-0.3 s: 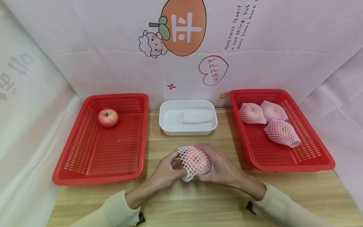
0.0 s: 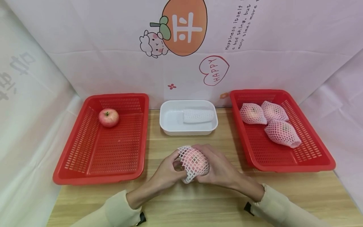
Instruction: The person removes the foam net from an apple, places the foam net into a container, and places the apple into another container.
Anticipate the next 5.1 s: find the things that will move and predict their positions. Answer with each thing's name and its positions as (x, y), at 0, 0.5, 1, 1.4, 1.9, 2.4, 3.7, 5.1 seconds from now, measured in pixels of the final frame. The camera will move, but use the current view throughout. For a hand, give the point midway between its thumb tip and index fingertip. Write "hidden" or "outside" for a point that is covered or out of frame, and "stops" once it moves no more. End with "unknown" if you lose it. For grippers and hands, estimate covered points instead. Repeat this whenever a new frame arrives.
pinkish-red apple: (195, 162) (190, 160) (188, 158) (185, 159) (183, 161) (180, 162) (176, 166) (158, 153)
white foam net: (193, 163) (190, 162) (191, 160) (189, 161) (188, 162) (188, 162) (188, 159) (198, 114)
left hand: (193, 162) (188, 161) (187, 159) (185, 160) (183, 161) (182, 162) (181, 164) (163, 148)
right hand: (197, 162) (192, 161) (193, 160) (194, 161) (198, 162) (202, 161) (203, 161) (212, 109)

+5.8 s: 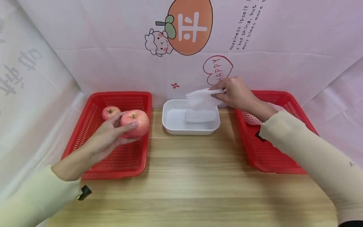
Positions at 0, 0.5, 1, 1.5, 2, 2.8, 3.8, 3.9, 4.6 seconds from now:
pinkish-red apple: (135, 124) (127, 114) (129, 113) (133, 112) (135, 112) (137, 112) stops
white foam net: (204, 99) (198, 99) (189, 103) (183, 107) (180, 111) (178, 113) stops
left hand: (138, 116) (131, 106) (134, 105) (135, 105) (137, 107) (139, 107) (138, 108) (138, 108) (139, 105)
right hand: (215, 93) (206, 93) (197, 96) (192, 101) (188, 105) (186, 104) (192, 104) (193, 104) (197, 102)

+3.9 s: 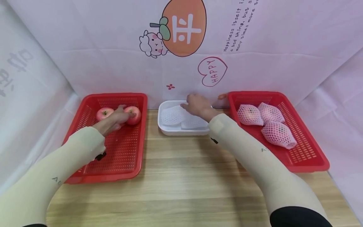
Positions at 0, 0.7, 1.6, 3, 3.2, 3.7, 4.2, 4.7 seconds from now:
deep red apple: (277, 133) (277, 133) (277, 133) (277, 133) (277, 133) (277, 132) (278, 130) (280, 120)
white foam net: (279, 134) (279, 134) (279, 134) (279, 134) (279, 134) (279, 133) (279, 132) (280, 121)
left hand: (133, 109) (134, 106) (135, 105) (147, 113) (148, 115) (153, 120) stops
right hand: (188, 105) (193, 103) (224, 99) (278, 130) (278, 132) unknown

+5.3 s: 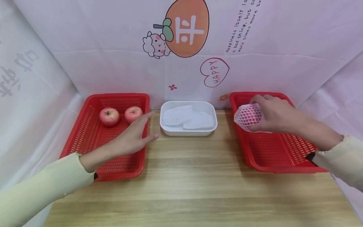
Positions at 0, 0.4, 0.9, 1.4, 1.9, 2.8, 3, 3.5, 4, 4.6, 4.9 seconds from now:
deep red apple: (252, 118) (227, 130) (204, 152) (198, 160) (197, 162) (198, 161) (199, 161) (199, 160) stops
white foam net: (251, 118) (225, 130) (202, 152) (196, 160) (195, 162) (196, 161) (197, 161) (198, 160) stops
left hand: (159, 123) (166, 131) (173, 143) unknown
right hand: (253, 118) (226, 130) (204, 153) (198, 162) (197, 163) (198, 159) (200, 159) stops

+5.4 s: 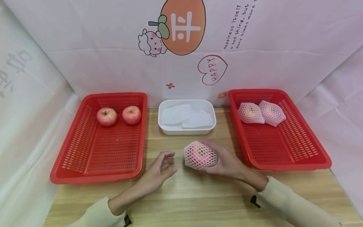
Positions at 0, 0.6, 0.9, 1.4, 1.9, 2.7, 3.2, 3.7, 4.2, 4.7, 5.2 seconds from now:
deep red apple: (201, 155) (201, 156) (199, 157) (198, 160) (197, 161) (189, 163) (186, 162) (183, 164) (173, 163) (166, 160) (155, 154)
white foam net: (200, 155) (201, 156) (199, 157) (197, 160) (196, 161) (193, 163) (191, 162) (191, 164) (202, 160) (208, 152) (208, 125)
left hand: (179, 160) (180, 157) (181, 158) (185, 159) (189, 160) (193, 163) (188, 162) (185, 163) (180, 159) (170, 157) (159, 150)
right hand: (203, 155) (203, 156) (201, 158) (199, 160) (198, 162) (194, 164) (195, 164) (200, 165) (213, 159) (218, 149) (219, 121)

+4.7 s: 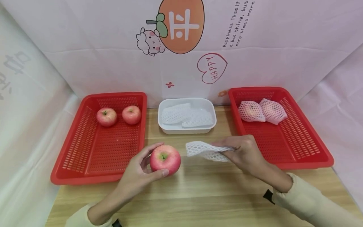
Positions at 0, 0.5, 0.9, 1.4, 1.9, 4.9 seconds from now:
deep red apple: (166, 160) (155, 154) (136, 145) (114, 129) (103, 126) (104, 133)
white foam net: (208, 151) (207, 124) (206, 109) (201, 94) (194, 99) (178, 115)
left hand: (170, 157) (159, 150) (140, 139) (116, 123) (105, 116) (110, 128)
right hand: (218, 148) (219, 120) (214, 104) (210, 90) (202, 95) (182, 118)

